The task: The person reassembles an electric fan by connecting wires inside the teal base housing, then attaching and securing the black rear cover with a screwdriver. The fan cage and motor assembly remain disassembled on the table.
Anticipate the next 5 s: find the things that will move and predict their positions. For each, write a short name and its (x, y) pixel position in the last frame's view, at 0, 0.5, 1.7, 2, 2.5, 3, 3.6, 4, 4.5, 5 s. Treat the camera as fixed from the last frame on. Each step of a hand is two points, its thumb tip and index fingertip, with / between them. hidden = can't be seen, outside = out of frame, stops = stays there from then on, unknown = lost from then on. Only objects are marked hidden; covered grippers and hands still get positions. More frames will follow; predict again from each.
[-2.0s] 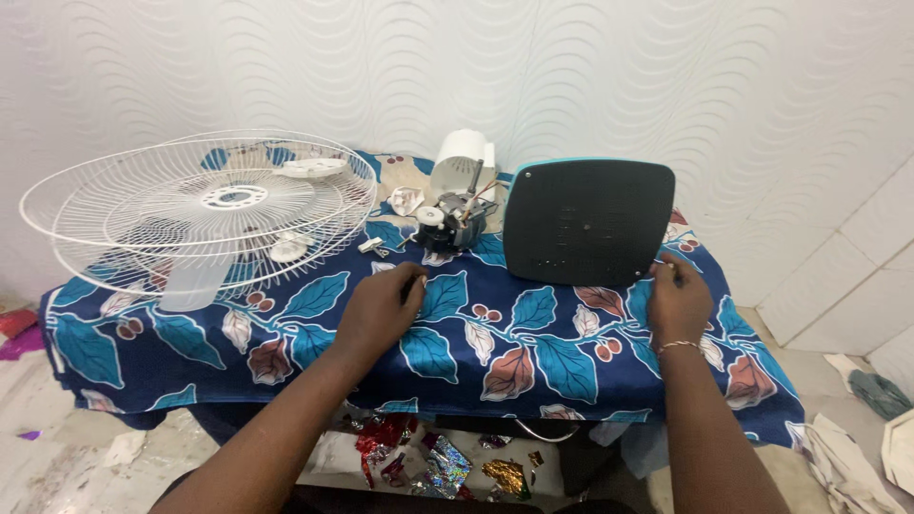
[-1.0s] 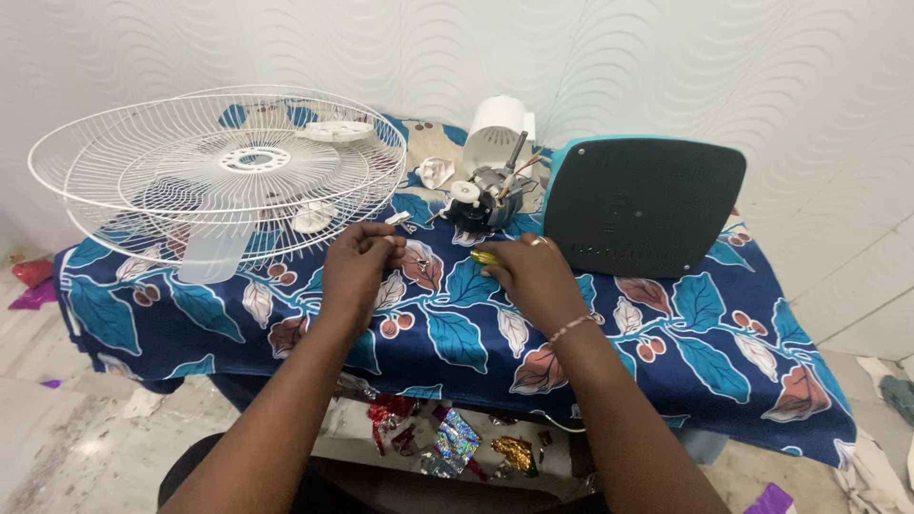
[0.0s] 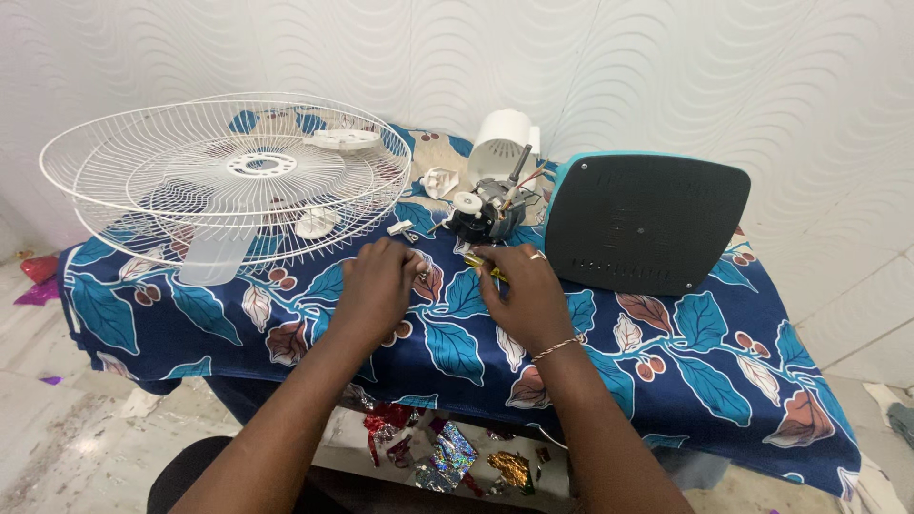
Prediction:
small silver screw: hidden (485, 253) (496, 244) (496, 244) (495, 241) (503, 239) hidden hidden hidden hidden
left hand: (422, 266)/(410, 266) (483, 245)/(476, 251) (387, 253)/(397, 239) (397, 260)/(407, 226) (401, 265)/(410, 235) (448, 241)/(454, 225) (601, 191)/(612, 134) (673, 192)/(684, 146) (697, 202)/(702, 168) (695, 197)/(696, 165)
right hand: (479, 271)/(476, 253) (488, 261)/(492, 250) (498, 250)/(507, 246) (499, 250)/(507, 247) (497, 250)/(504, 247) (504, 246)/(514, 244) (527, 245)/(541, 240) (525, 250)/(544, 235) (517, 255)/(529, 229) (654, 235)/(664, 235)

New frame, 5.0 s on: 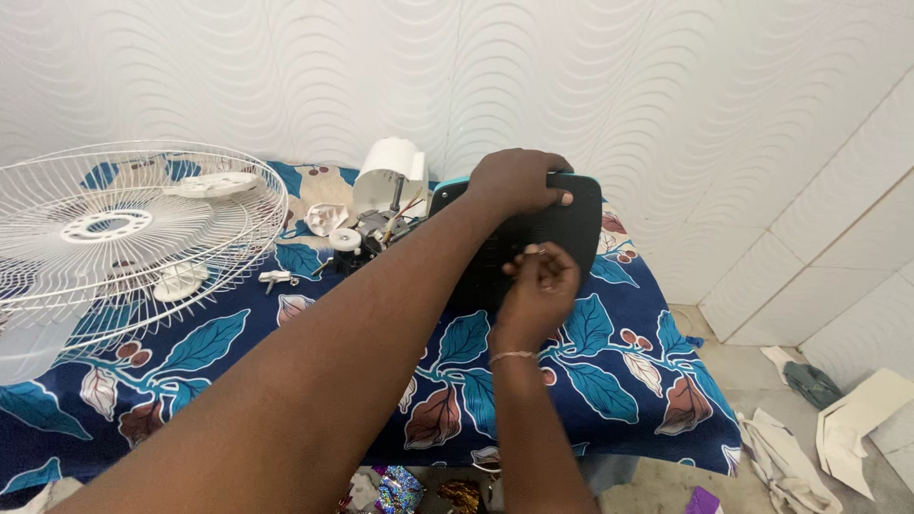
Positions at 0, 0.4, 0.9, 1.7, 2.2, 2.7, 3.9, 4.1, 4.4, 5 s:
yellow-handled screwdriver: hidden hidden hidden hidden hidden hidden (479, 316) (533, 299) (593, 264) (633, 234)
left hand: (567, 202)/(565, 171) (566, 202)/(567, 173) (566, 203)/(566, 172) (589, 202)/(562, 179) stops
right hand: (531, 245)/(542, 243) (592, 201)/(598, 197) (594, 202)/(598, 197) (590, 194)/(596, 197) (592, 222)/(609, 226) (412, 334)/(416, 323) (481, 321)/(482, 306) (529, 305)/(536, 286) (592, 282)/(599, 260) (617, 229)/(625, 221)

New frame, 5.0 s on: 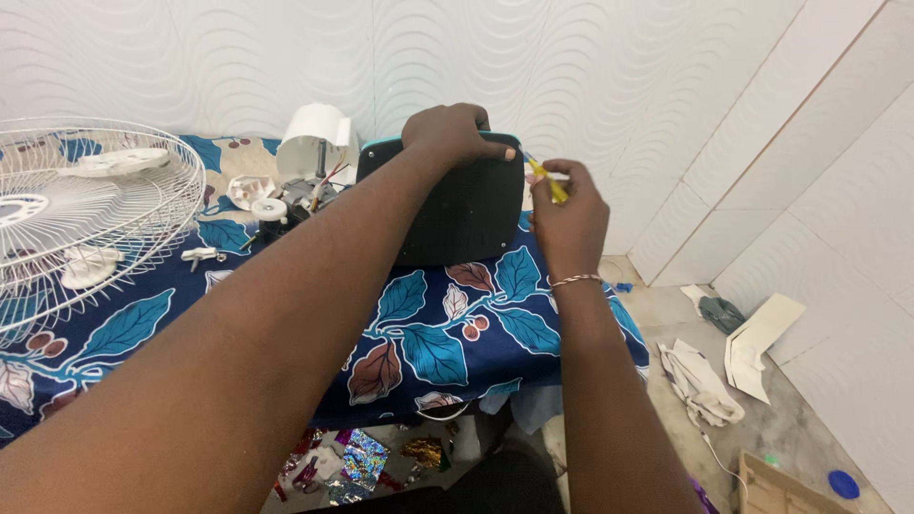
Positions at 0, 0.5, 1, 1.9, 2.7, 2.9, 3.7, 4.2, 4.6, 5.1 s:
yellow-handled screwdriver: (544, 177) (543, 181) (544, 181) (543, 176) (545, 173) (530, 164) (536, 175) stops
left hand: (512, 161)/(480, 140) (513, 163)/(481, 141) (514, 164)/(482, 143) (510, 165)/(490, 139) (485, 171)/(515, 152) (481, 174)/(514, 154) (487, 174)/(527, 144) (496, 163)/(509, 146) (503, 162)/(504, 146) (502, 155)/(517, 149)

